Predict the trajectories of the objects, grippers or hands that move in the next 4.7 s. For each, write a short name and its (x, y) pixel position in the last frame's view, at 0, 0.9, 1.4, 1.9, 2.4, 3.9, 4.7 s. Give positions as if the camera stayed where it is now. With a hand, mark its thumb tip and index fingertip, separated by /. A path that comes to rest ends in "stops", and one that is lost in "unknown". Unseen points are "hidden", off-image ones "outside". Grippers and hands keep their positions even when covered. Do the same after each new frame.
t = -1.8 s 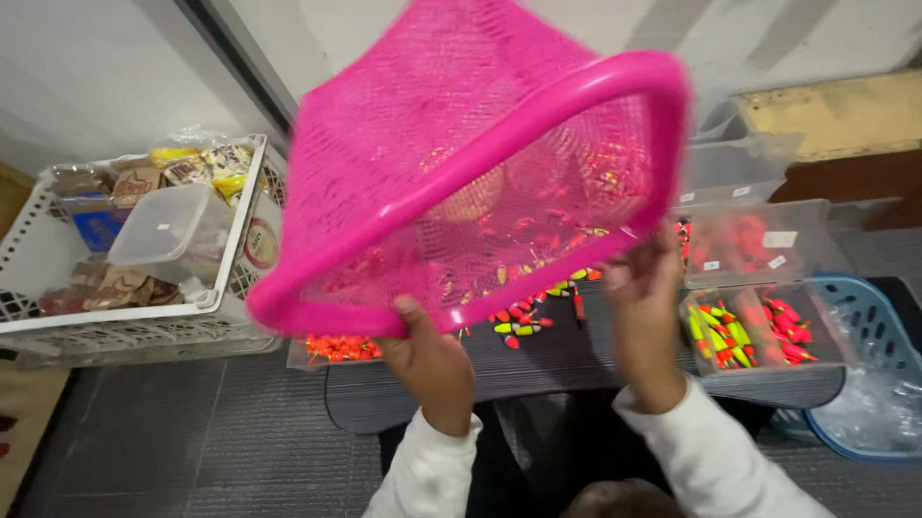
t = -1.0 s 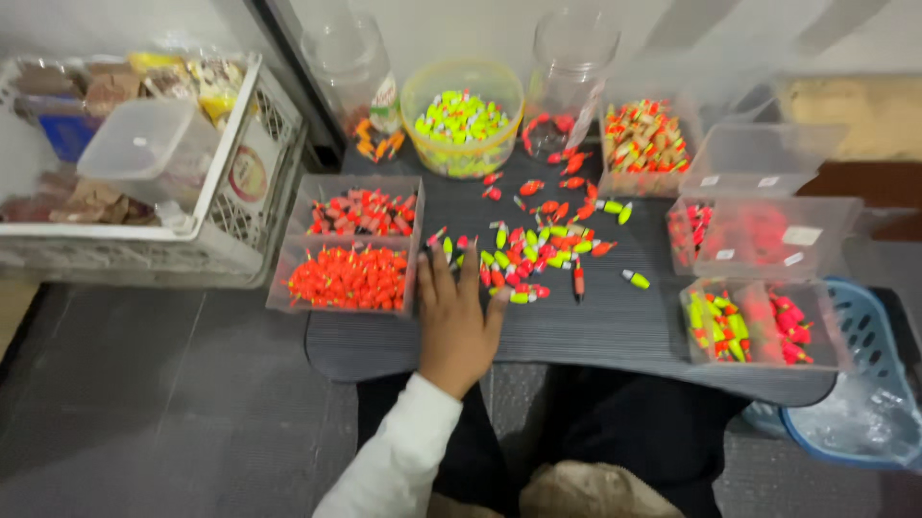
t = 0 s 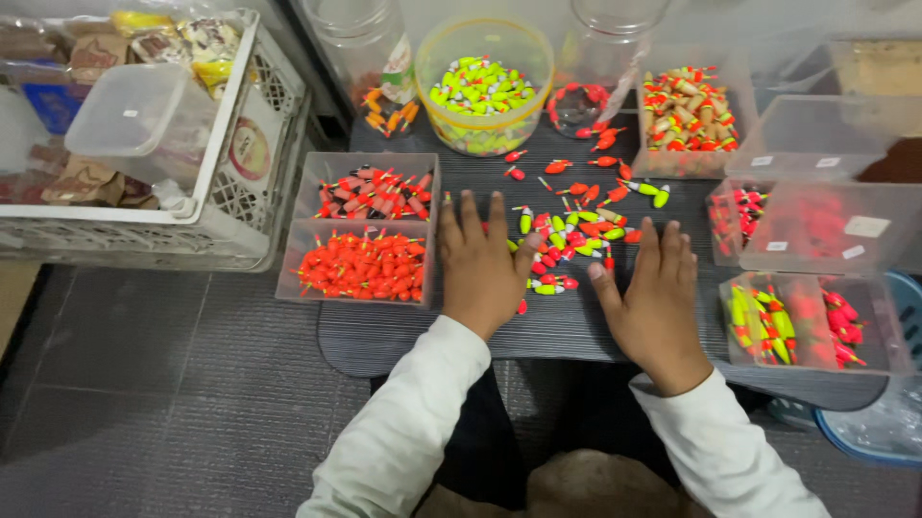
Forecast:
slim red and black float: (608, 262) hidden hidden hidden hidden hidden (569, 263)
left hand: (540, 238)/(497, 200) (570, 269)/(561, 262) (571, 273)/(562, 260) (567, 264)/(566, 247) (532, 248)/(529, 232) (571, 284)/(566, 249) (545, 259)/(564, 246)
right hand: (591, 270)/(646, 225) (574, 266)/(579, 263) (576, 260)/(576, 268) (587, 259)/(585, 251) (594, 253)/(595, 248) (583, 273)/(599, 236) (592, 251)/(587, 270)

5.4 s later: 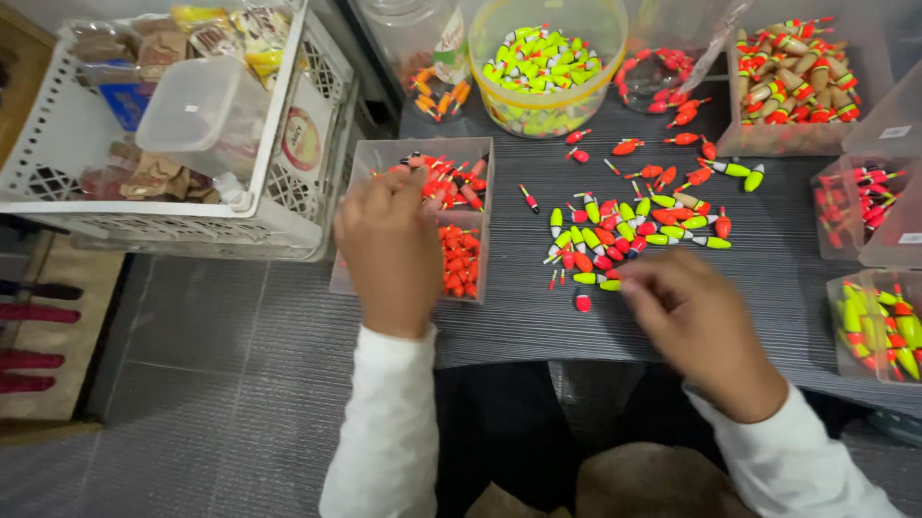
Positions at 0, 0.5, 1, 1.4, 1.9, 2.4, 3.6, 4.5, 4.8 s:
yellow and white float: (611, 285) (611, 289) hidden hidden hidden hidden (641, 274) (649, 281) (647, 278)
left hand: (425, 211)/(432, 179) (588, 321)/(579, 278) (532, 304)/(537, 284) (633, 422)/(628, 406) (710, 380)/(711, 375) (737, 379)/(745, 386) (645, 283)/(648, 264) (640, 286)/(640, 274) (638, 283)/(638, 271)
right hand: (627, 284)/(621, 270) (606, 302)/(607, 283) (572, 252)/(557, 241) (765, 256)/(771, 255) (567, 272)/(562, 271) (555, 270)/(551, 266) (690, 282)/(691, 279) (683, 285)/(683, 284) (688, 282)/(684, 284)

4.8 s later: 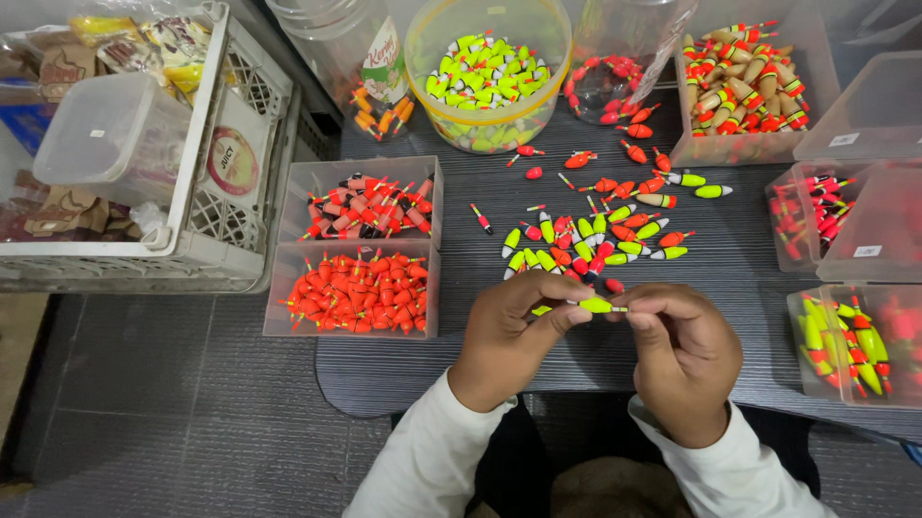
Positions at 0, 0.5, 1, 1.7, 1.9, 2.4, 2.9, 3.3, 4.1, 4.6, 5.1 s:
yellow and white float: (596, 305) (601, 303) (574, 169) hidden hidden hidden hidden hidden hidden hidden hidden
yellow and white float: (531, 316) (531, 316) (531, 316) (531, 316) (538, 321) (493, 318) (466, 320) (472, 310) (492, 316) (506, 324) (512, 107)
left hand: (586, 311)/(587, 298) (588, 308)/(591, 300) (509, 305)/(494, 259) (486, 322)/(503, 294) (492, 316)/(510, 296) (501, 325)/(498, 297) (481, 318)/(483, 293) (483, 313)/(487, 287) (484, 318)/(503, 291) (497, 320)/(518, 303) (492, 310)/(445, 257)
right hand: (639, 309)/(635, 310) (625, 302)/(626, 301) (600, 168)/(606, 177) (564, 334)/(546, 307) (554, 328)/(547, 307) (522, 320)/(502, 300) (518, 310)/(523, 297) (531, 302)/(526, 296) (544, 307)/(559, 285) (548, 314)/(552, 305) (549, 118)/(570, 90)

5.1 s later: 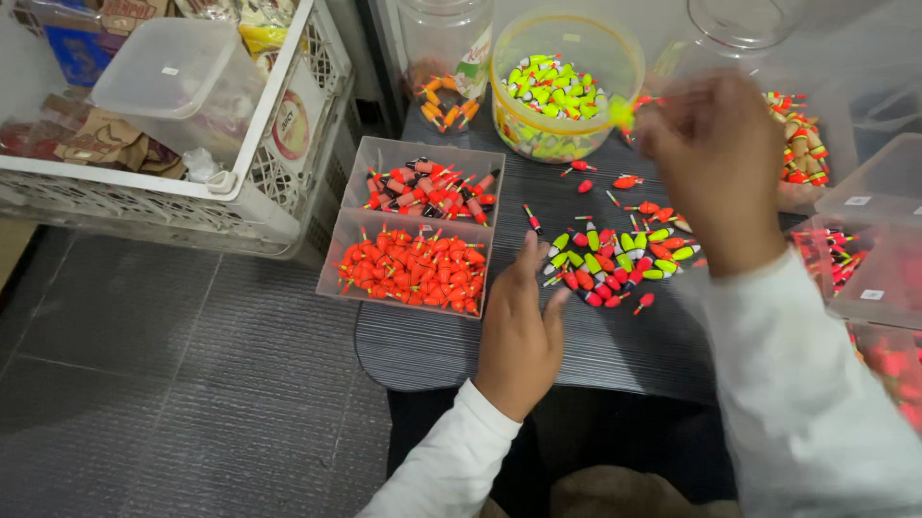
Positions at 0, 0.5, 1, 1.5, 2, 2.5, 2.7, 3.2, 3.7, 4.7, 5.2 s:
yellow and white float: (558, 260) (558, 260) (558, 260) (570, 266) (584, 273) (599, 280) (602, 283) (604, 290) (607, 132) hidden hidden
yellow and white float: hidden hidden hidden hidden hidden (547, 237) (547, 237) (547, 237) (547, 237) (598, 246) (624, 251)
left hand: (563, 291)/(532, 236) (541, 287)/(531, 239) (540, 295)/(547, 253) (556, 287)/(556, 247) (558, 278)/(563, 250) (600, 284)/(604, 264) (603, 286)/(609, 264) (606, 292)/(612, 277) (565, 289)/(542, 244) (561, 246)/(563, 233) (626, 260)/(627, 241)
right hand: (642, 130)/(668, 108) (606, 161)/(601, 150) (585, 220)/(578, 215) (603, 211)/(598, 203) (588, 231)/(597, 228) (623, 282)/(624, 258) (617, 277)/(614, 263) (614, 283)/(612, 285) (627, 145)/(622, 141) (627, 214)/(631, 207) (668, 277)/(666, 261)

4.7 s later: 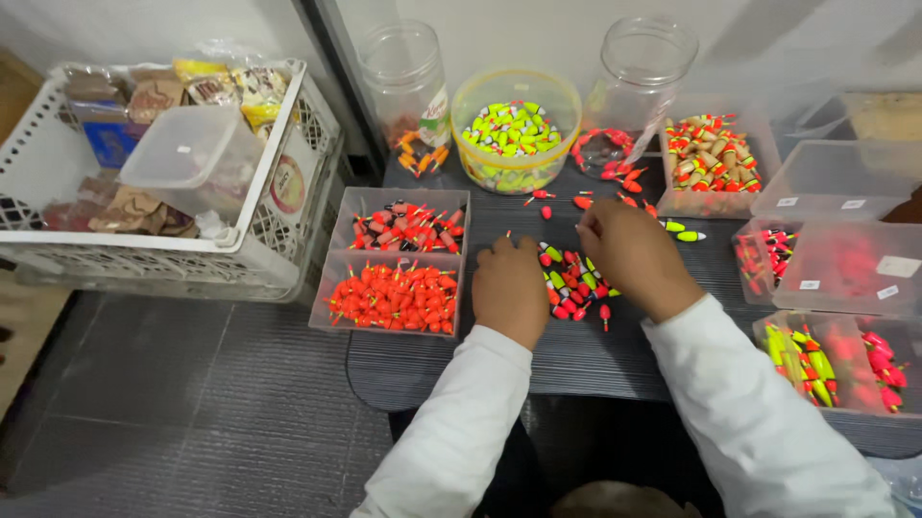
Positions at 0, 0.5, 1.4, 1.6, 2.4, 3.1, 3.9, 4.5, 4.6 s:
yellow and white float: (549, 265) (572, 268) (588, 295) (588, 295) (593, 204) hidden hidden hidden hidden
small pink-red float: (546, 211) (546, 211) (546, 211) (546, 211) (546, 211) (551, 253) (557, 310) (516, 304) (519, 306)
left hand: (524, 269)/(525, 257) (574, 275)/(576, 259) (591, 303)/(587, 286) (590, 302)/(585, 289) (528, 288)/(524, 259) (500, 304)/(501, 268) (542, 305)/(543, 287) (516, 307)/(511, 290) (517, 307)/(517, 291)
right hand: (581, 235)/(586, 229) (614, 287)/(611, 273) (613, 292)/(610, 291) (610, 293)/(607, 293) (615, 210)/(620, 209) (547, 214)/(548, 205) (551, 301)/(551, 290) (530, 299)/(516, 280) (538, 285)/(529, 271)

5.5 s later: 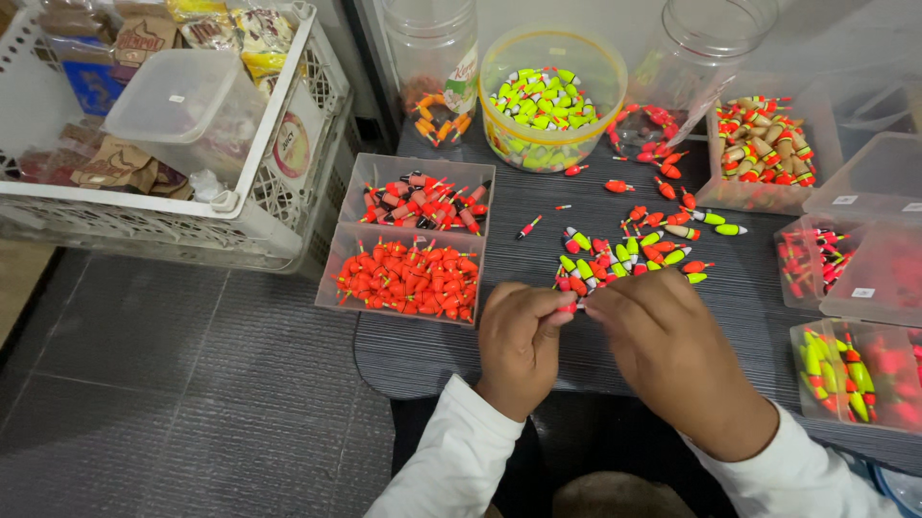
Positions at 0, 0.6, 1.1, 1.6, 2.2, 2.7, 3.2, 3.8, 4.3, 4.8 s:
small pink-red float: (569, 307) (575, 288) (557, 284) (560, 289) (564, 295) (563, 297) (566, 284) outside hidden hidden
yellow and white float: (579, 239) (579, 239) (579, 239) (579, 239) (579, 239) (579, 239) (579, 239) (579, 239) (578, 231) (549, 280)
left hand: (562, 310)/(573, 299) (559, 296)/(570, 284) (557, 288)/(553, 273) (560, 294)/(560, 277) (555, 296)/(563, 281) (557, 300)/(560, 287) (562, 302)/(574, 299) (528, 303)/(540, 252) (534, 296)/(538, 246) (554, 285)/(559, 264)
right hand: (605, 314)/(585, 300) (611, 297)/(603, 292) (564, 208)/(560, 200) (593, 266)/(585, 257) (583, 282)/(578, 280) (579, 287)/(573, 288) (582, 286)/(574, 290) outside (582, 239)/(579, 224) (573, 271)/(557, 249)

